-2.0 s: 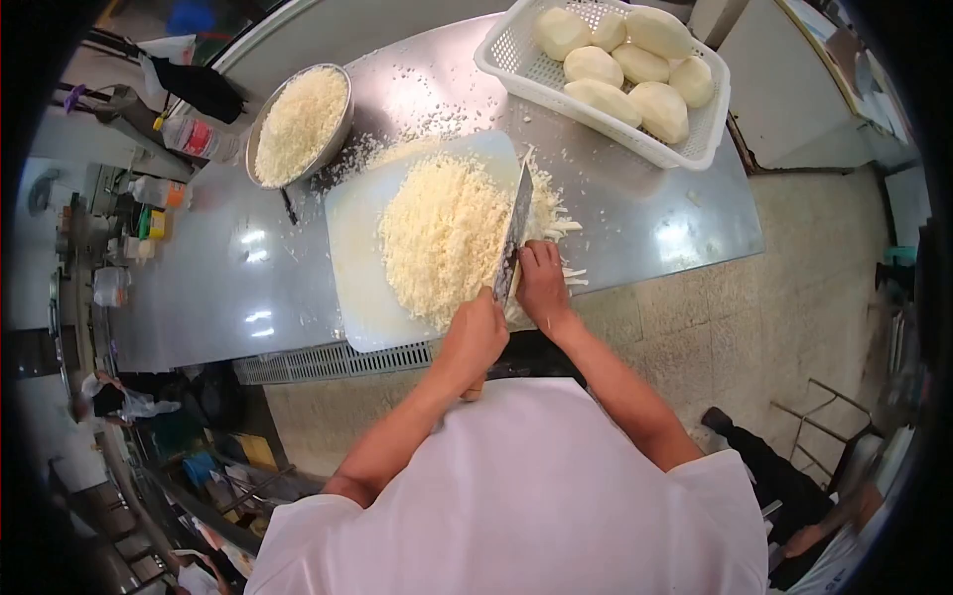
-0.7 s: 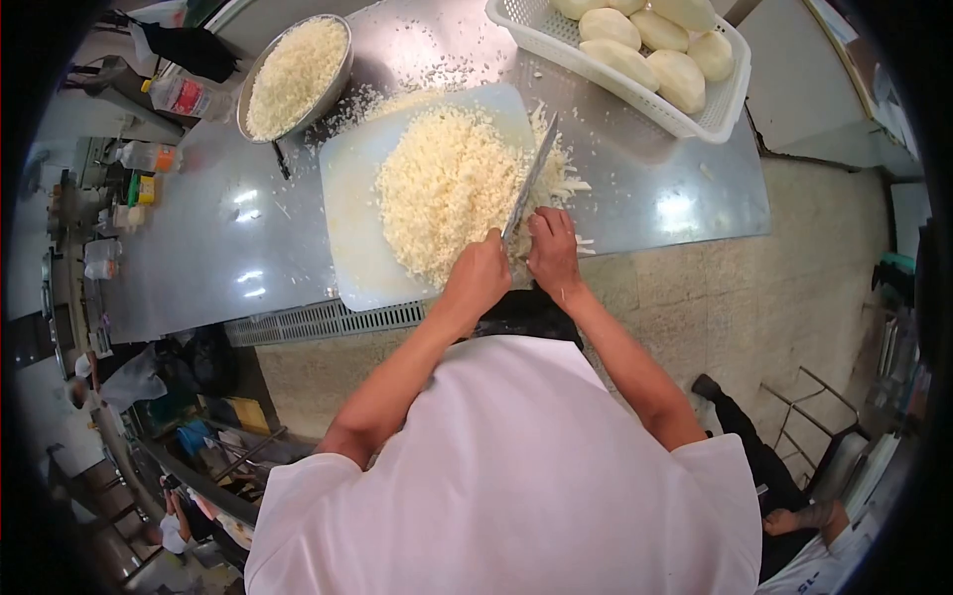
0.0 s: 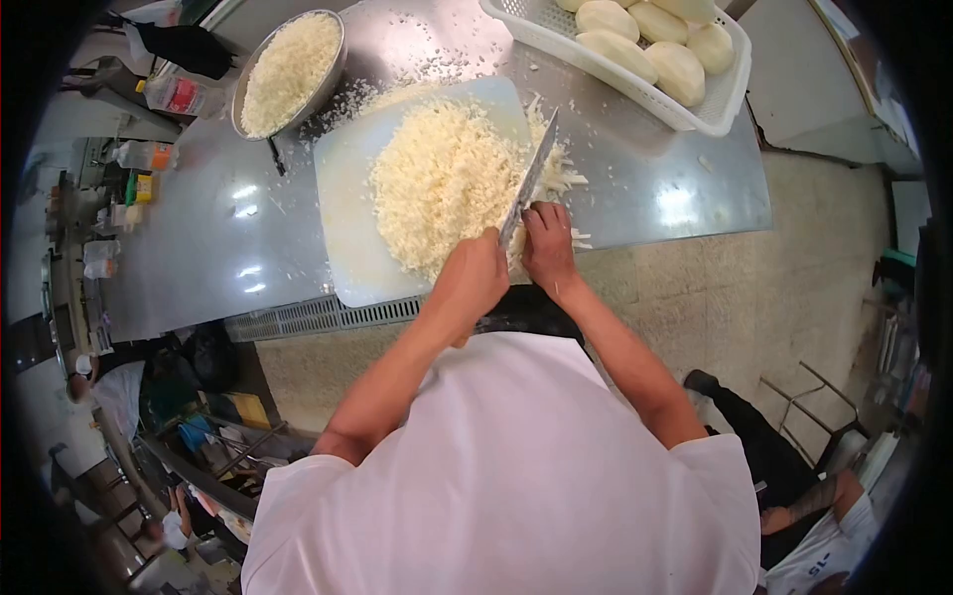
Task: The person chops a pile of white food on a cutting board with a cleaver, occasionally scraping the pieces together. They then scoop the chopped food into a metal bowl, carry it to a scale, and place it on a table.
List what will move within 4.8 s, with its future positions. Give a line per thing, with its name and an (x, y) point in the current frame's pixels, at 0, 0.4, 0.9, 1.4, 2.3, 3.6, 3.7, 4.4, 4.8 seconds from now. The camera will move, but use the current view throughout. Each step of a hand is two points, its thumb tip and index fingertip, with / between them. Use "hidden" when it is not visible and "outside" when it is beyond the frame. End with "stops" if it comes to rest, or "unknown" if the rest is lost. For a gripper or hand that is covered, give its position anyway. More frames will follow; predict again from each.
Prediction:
steel cleaver: (527, 184) (528, 181) (503, 181) (512, 183) (526, 185) (511, 190) (518, 188) (530, 182) (478, 198)
pile of diced white food: (444, 186) (444, 186) (444, 186) (444, 186) (444, 186) (444, 186) (444, 186) (444, 186) (424, 193)
left hand: (501, 245)/(494, 248) (509, 245)/(500, 247) (477, 245)/(471, 245) (481, 243)/(477, 241) (501, 248)/(496, 243) (480, 252)/(478, 254) (489, 252)/(484, 252) (503, 241)/(497, 239) (458, 266)/(453, 267)
right hand: (533, 230)/(526, 214) (534, 228)/(528, 213) (521, 247)/(530, 211) (520, 239)/(525, 226) (528, 232)/(523, 219) (531, 240)/(534, 220) (531, 235)/(531, 221) (534, 232)/(527, 220) (530, 243)/(529, 221)

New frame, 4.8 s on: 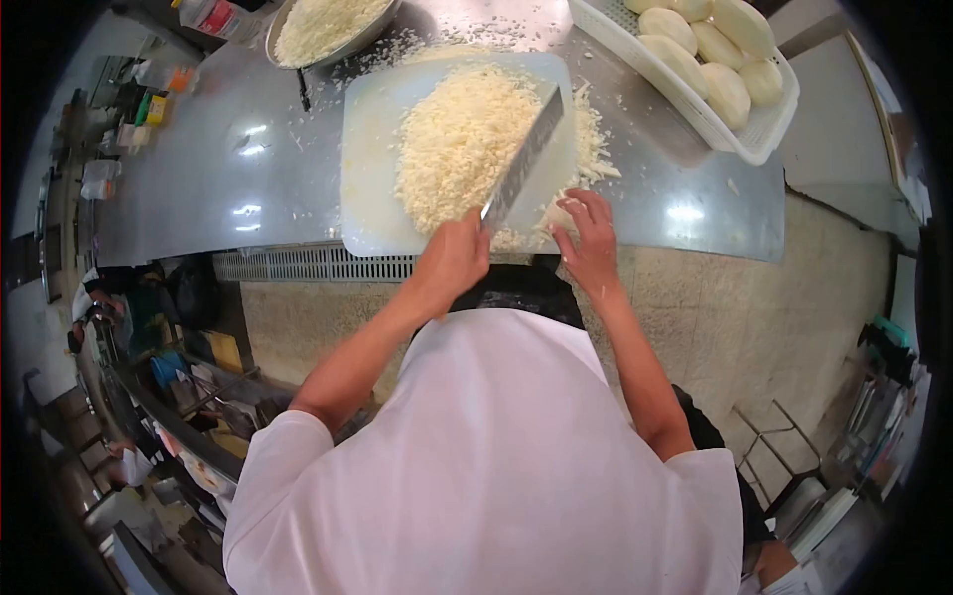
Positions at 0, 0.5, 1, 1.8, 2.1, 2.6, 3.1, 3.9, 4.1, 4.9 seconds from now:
steel cleaver: (518, 167) (475, 167) (446, 144) (502, 154) (529, 157) (550, 158) (553, 162) (545, 162) (551, 162) (566, 161)
bundle of white vegetable strips: (560, 217) (565, 217) (550, 213) (544, 204) hidden hidden hidden (550, 216) (552, 217) (559, 221)
left hand: (484, 231)/(478, 231) (416, 218)/(413, 215) (402, 190)/(397, 191) (460, 218)/(459, 210) (488, 218)/(485, 204) (511, 220)/(507, 212) (519, 220)/(512, 210) (505, 219)/(503, 205) (511, 219)/(509, 209) (531, 218)/(526, 207)
right hand: (558, 223)/(564, 200) (582, 242)/(585, 211) (573, 217)/(566, 197) (545, 211)/(544, 190) (546, 202)/(542, 190) (544, 199)/(543, 190) (551, 201)/(550, 194) (554, 215)/(551, 197) stops

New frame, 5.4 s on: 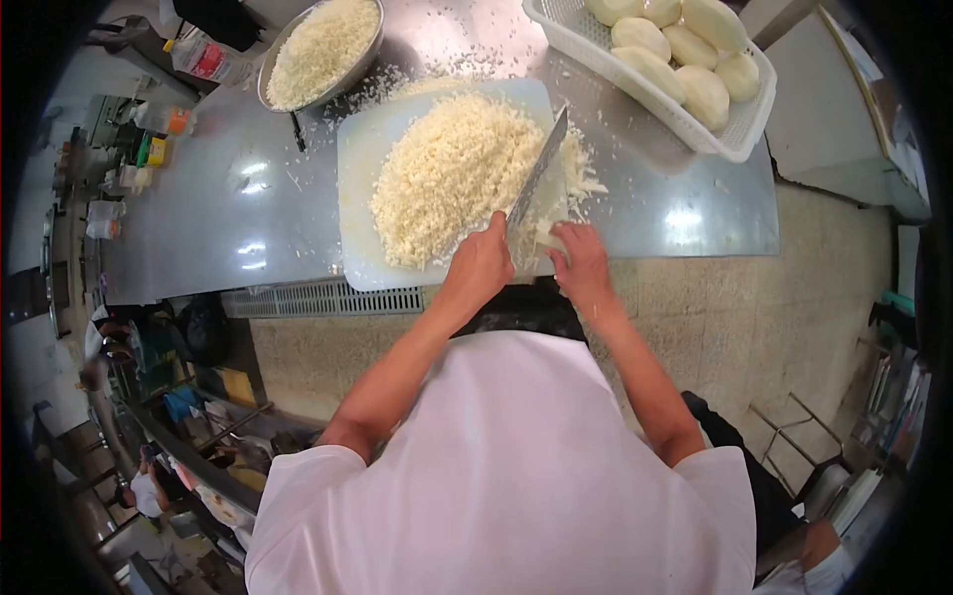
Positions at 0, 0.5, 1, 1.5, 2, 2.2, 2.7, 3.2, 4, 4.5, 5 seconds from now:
steel cleaver: (535, 174) (539, 184) (547, 191) (553, 191) (538, 173) (543, 184) (559, 190) (478, 152) (494, 181) stops
left hand: (501, 240)/(499, 227) (502, 250)/(498, 238) (507, 252)/(505, 241) (517, 252)/(513, 243) (498, 243)/(497, 227) (502, 251)/(500, 236) (514, 248)/(511, 241) (445, 213)/(441, 203) (470, 247)/(467, 231) (475, 246)/(473, 229) (491, 243)/(485, 224)
right hand: (556, 246)/(556, 230) (552, 235)/(546, 229) (551, 231)/(543, 227) (552, 233)/(548, 231) (558, 244)/(552, 233) (557, 241)/(551, 233) (556, 235)/(549, 231) (549, 248)/(543, 233) (540, 244)/(536, 225) (540, 245)/(537, 227) (535, 248)/(530, 230)

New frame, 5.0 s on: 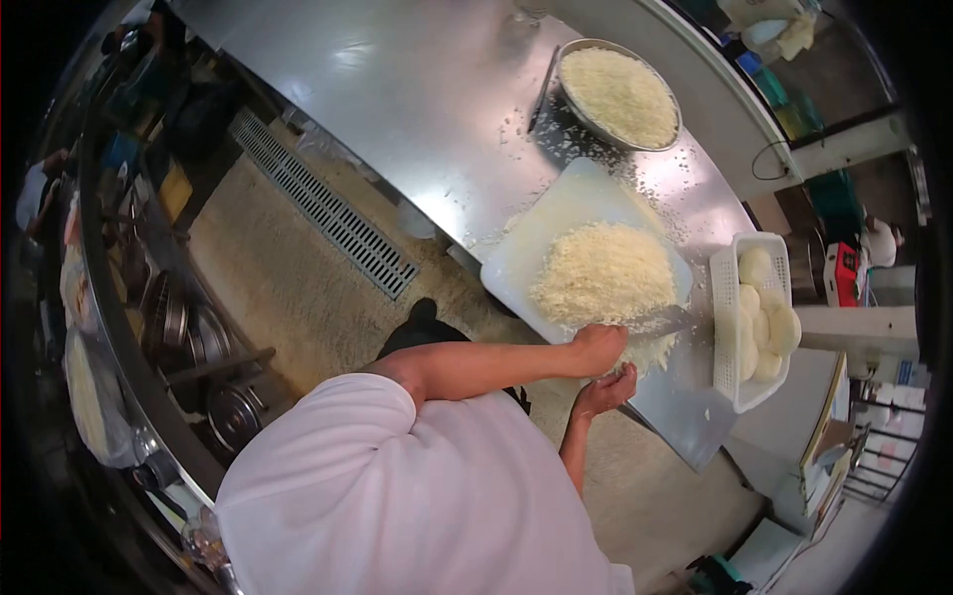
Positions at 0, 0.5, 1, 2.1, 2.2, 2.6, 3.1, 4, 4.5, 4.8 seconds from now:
steel cleaver: (652, 324) (648, 323) (652, 322) (668, 345) (663, 348) (668, 346) (664, 344) (662, 351) stops
left hand: (607, 348)/(613, 333) (609, 352)/(614, 334) (605, 342)/(609, 324) (632, 355)/(625, 351) (625, 357)/(618, 352) (631, 355)/(623, 352) (626, 353)/(618, 350) (625, 360)/(621, 357) (623, 368)/(622, 361) (618, 374)/(617, 369)

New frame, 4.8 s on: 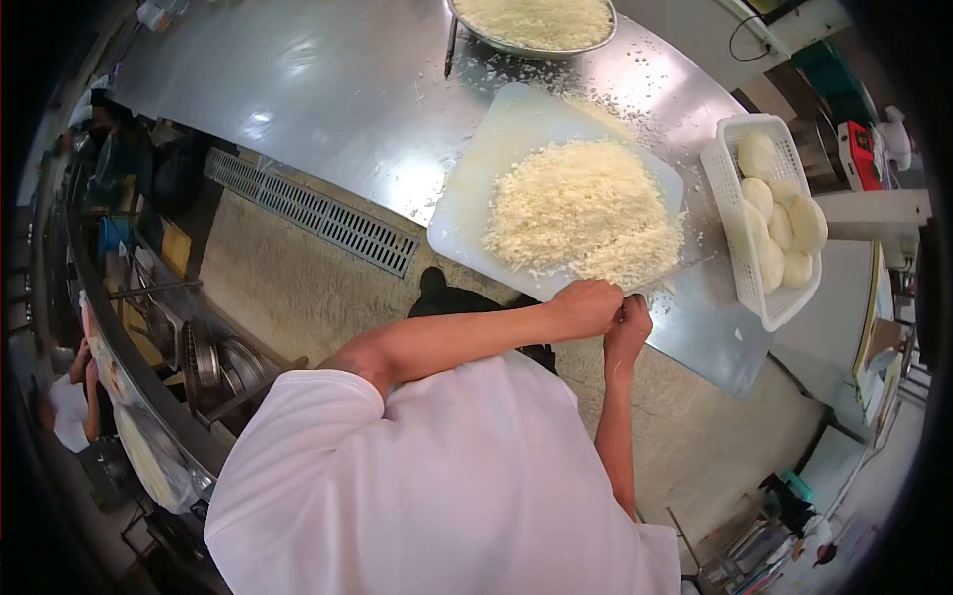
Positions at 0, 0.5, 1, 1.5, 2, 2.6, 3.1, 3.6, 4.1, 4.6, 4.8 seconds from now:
steel cleaver: (652, 280) (651, 282) (646, 279) (650, 291) (662, 296) (661, 297) (656, 277) (655, 289) (661, 297) (644, 311) (619, 248)
left hand: (603, 314)/(603, 308) (615, 322)/(613, 319) (618, 313)/(612, 317) (597, 316)/(599, 309) (611, 312)/(609, 308) (607, 314)/(606, 311) (598, 293)/(595, 290) (601, 301)/(599, 298) (610, 313)/(604, 308) (590, 316)/(587, 313) (560, 261)/(557, 259)
right hand: (619, 305)/(618, 298) (630, 306)/(630, 303) (624, 299)/(625, 295) (621, 305)/(623, 300) (627, 314)/(627, 307) (627, 318)/(626, 312) (616, 315)/(623, 306) (618, 315)/(619, 311) (622, 319)/(619, 313) (652, 338)/(654, 332) (666, 348)/(669, 343)

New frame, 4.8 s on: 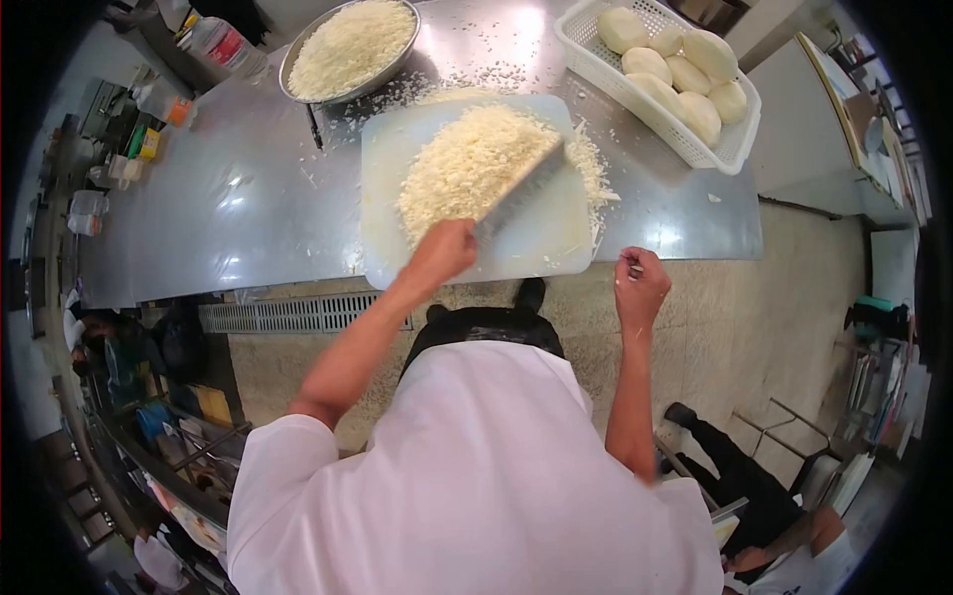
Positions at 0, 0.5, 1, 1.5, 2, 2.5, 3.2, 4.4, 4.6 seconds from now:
steel cleaver: (518, 195) (450, 214) (448, 143) (418, 109) (363, 157) (466, 159) (441, 151) (401, 177) (422, 150)
pile of diced white food: (476, 171) (478, 156) (475, 170) (452, 172) (464, 181) (463, 163) (482, 174) (470, 190) (462, 188)
left hand: (472, 239)/(471, 239) (393, 225)/(381, 224) (403, 190)/(390, 193) (376, 139)/(377, 139) (340, 207)/(336, 215) (451, 212)/(448, 224) (412, 203)/(407, 205) (411, 236)/(411, 236) (417, 232)/(416, 234)
right hand: (627, 254)/(627, 248) (630, 255)/(632, 251) (594, 226)/(593, 221) (524, 119)/(535, 106) (526, 109)/(521, 103) (518, 91)/(478, 88) (572, 181)/(566, 159) (475, 129)/(469, 127) (504, 116)/(485, 111)

